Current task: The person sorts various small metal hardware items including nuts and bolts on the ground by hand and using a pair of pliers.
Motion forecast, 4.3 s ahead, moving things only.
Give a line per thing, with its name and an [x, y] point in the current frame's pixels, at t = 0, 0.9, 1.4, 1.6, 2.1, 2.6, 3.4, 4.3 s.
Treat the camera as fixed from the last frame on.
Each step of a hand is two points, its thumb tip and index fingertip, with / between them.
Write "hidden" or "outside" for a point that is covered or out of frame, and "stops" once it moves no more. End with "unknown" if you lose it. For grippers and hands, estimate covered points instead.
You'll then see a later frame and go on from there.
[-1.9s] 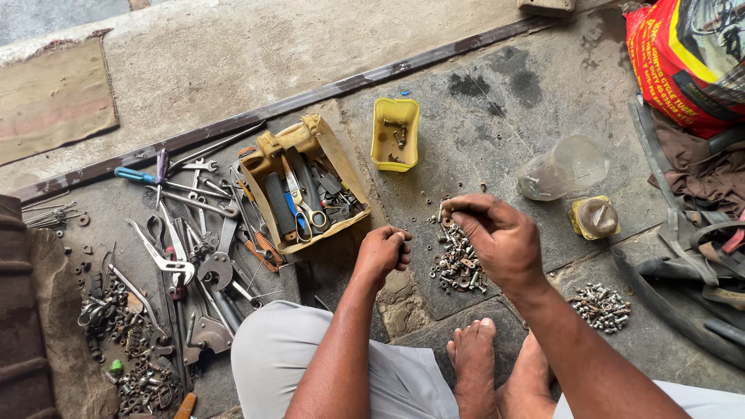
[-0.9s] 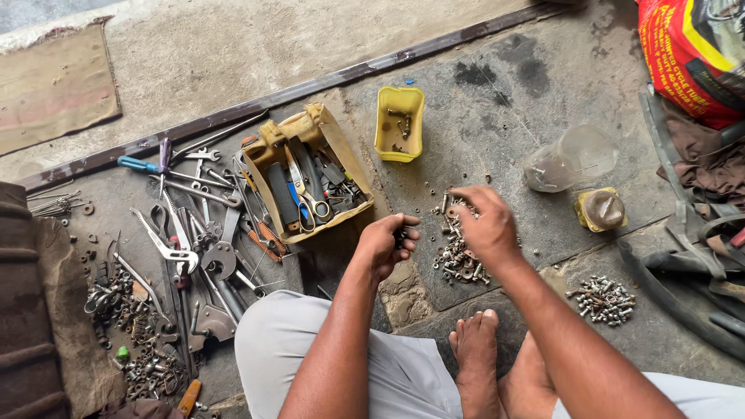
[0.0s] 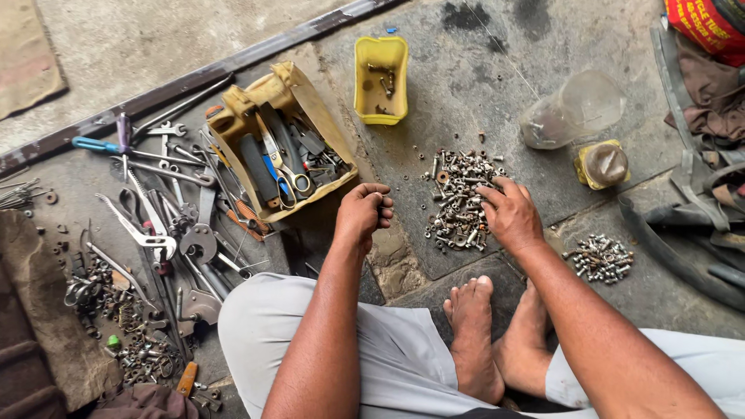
pile of mixed nuts, bolts and washers: [463, 200] [479, 202] [478, 201] [482, 201] [477, 199] [471, 199] [478, 203] [485, 202]
left hand: [379, 196]/[387, 191] [389, 202]/[399, 195] stops
right hand: [483, 207]/[478, 193] [491, 239]/[480, 229] [496, 240]/[487, 228] [478, 237]/[467, 225] [472, 233]/[456, 213] [489, 230]/[482, 218] [523, 199]/[508, 189] [510, 212]/[497, 200]

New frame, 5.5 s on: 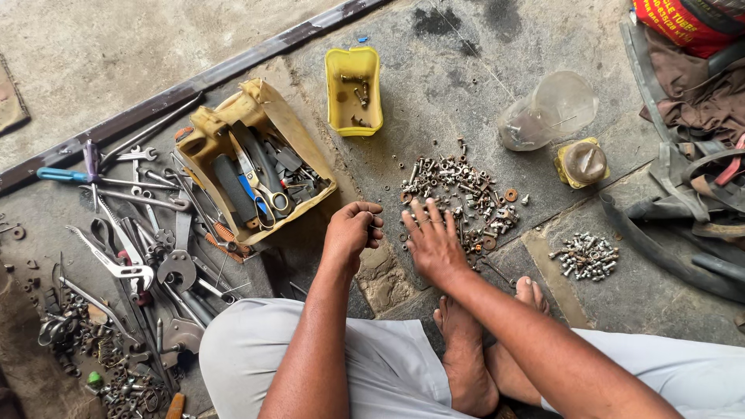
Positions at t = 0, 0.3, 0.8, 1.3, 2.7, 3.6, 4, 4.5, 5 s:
pile of mixed nuts, bolts and washers: [459, 203] [462, 200] [443, 214] [451, 212] [460, 209] [445, 211] stops
small rusty nut: hidden hidden hidden hidden hidden [427, 178] [409, 198] hidden hidden
left hand: [369, 216]/[380, 211] [368, 214]/[380, 208] [369, 215]/[379, 208] [372, 211]/[381, 207] [373, 205]/[383, 209] [374, 208]/[384, 205] [377, 203]/[391, 202] [362, 214]/[371, 206] [364, 208]/[374, 211]
right hand: [411, 240]/[405, 209] [415, 236]/[405, 216] [475, 186]/[448, 166] [479, 223]/[463, 197] [437, 196]/[412, 173] [426, 186]/[430, 182] [420, 197]/[417, 191] [447, 210]/[454, 187] [469, 196]/[463, 196]

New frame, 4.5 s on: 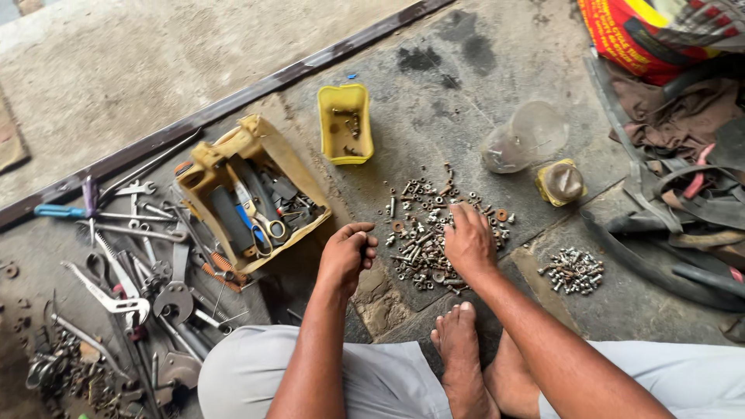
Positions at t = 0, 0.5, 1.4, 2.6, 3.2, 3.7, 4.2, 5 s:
left hand: [363, 234]/[372, 226] [365, 228]/[375, 230] [371, 226]/[381, 229] [374, 246]/[385, 244] [377, 240]/[384, 242] [378, 235]/[381, 241] [363, 228]/[375, 231] [362, 227]/[373, 227]
right hand: [445, 228]/[451, 206] [466, 214]/[460, 214] [474, 205]/[479, 202] [443, 219]/[418, 196] [445, 194]/[446, 186] [435, 182]/[442, 182] [411, 219]/[406, 210] [414, 195]/[419, 191]

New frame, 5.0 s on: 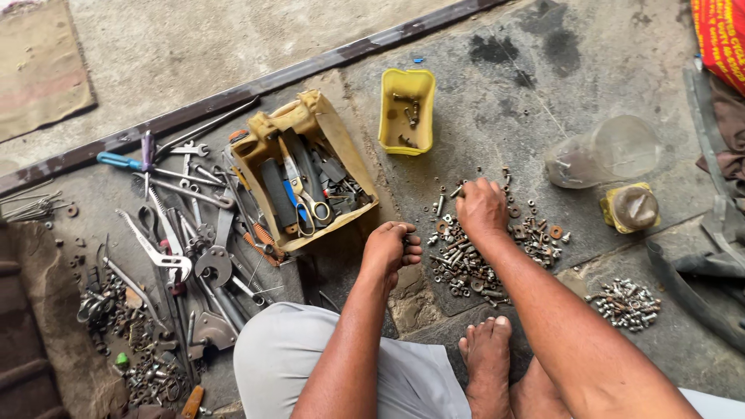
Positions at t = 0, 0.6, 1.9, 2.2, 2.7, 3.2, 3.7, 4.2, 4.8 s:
pile of mixed nuts, bolts and washers: [489, 244] [489, 244] [496, 237] [505, 229] [499, 236] [503, 233] [496, 236] stops
right hand: [460, 200]/[466, 196] [432, 210]/[431, 202] [475, 245]/[477, 217] [462, 247]/[446, 212] [497, 263]/[488, 240] [472, 276]/[451, 252] [492, 274]/[486, 251] [501, 265]/[483, 243] [510, 273]/[504, 259]

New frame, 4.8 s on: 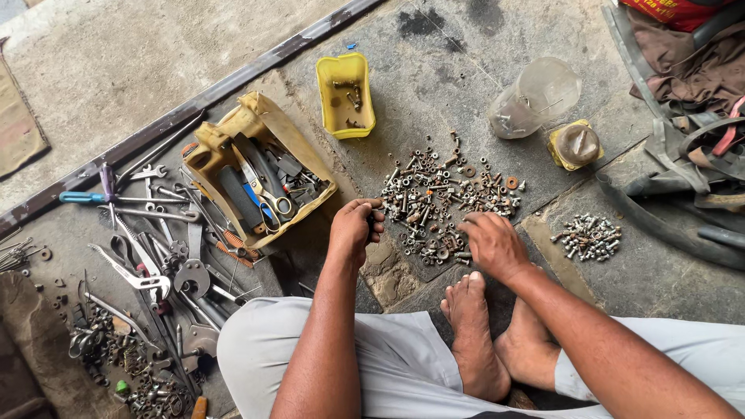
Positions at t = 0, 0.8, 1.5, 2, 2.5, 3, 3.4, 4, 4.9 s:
small dark metal fastener: hidden [446, 216] [415, 202] [409, 214] [408, 214] [417, 209] [397, 210] hidden hidden
right hand: [470, 236]/[462, 225] [447, 219]/[452, 216] [418, 209]/[423, 200] [423, 217]/[412, 207] [418, 219]/[411, 204] [430, 215]/[418, 200] [403, 215]/[399, 203] [504, 222]/[515, 200] [503, 217]/[498, 210]

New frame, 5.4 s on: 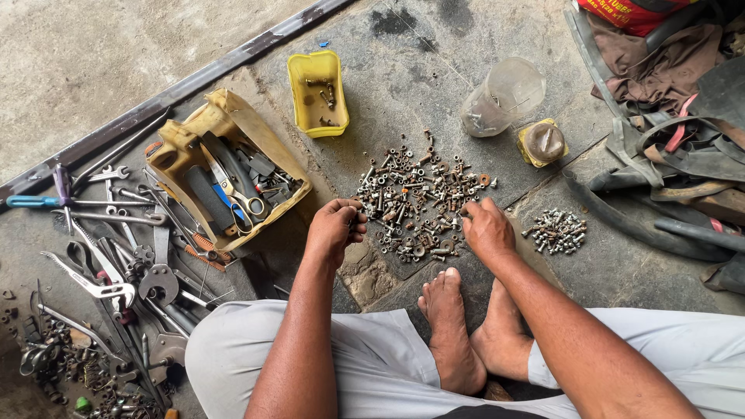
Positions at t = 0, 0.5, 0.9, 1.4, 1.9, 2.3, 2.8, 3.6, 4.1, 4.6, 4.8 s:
small bolt with nut: [463, 213] [465, 213] [414, 214] [392, 220] [392, 221] [390, 225] hidden hidden hidden hidden hidden
left hand: [353, 210]/[360, 207] [354, 210]/[362, 207] [386, 218]/[386, 219] [391, 224]/[391, 221] [391, 221]/[388, 231] [387, 227]/[386, 232] [359, 205]/[359, 213] [361, 205]/[363, 213] stops
right hand: [465, 223]/[466, 215] [462, 219]/[471, 216] [416, 220]/[416, 210] [396, 222]/[391, 205] [397, 223]/[394, 210] [395, 226]/[389, 220] [673, 86]/[663, 87] [574, 104]/[567, 100] [471, 186]/[459, 170] [469, 201]/[459, 193] [469, 187]/[456, 169]

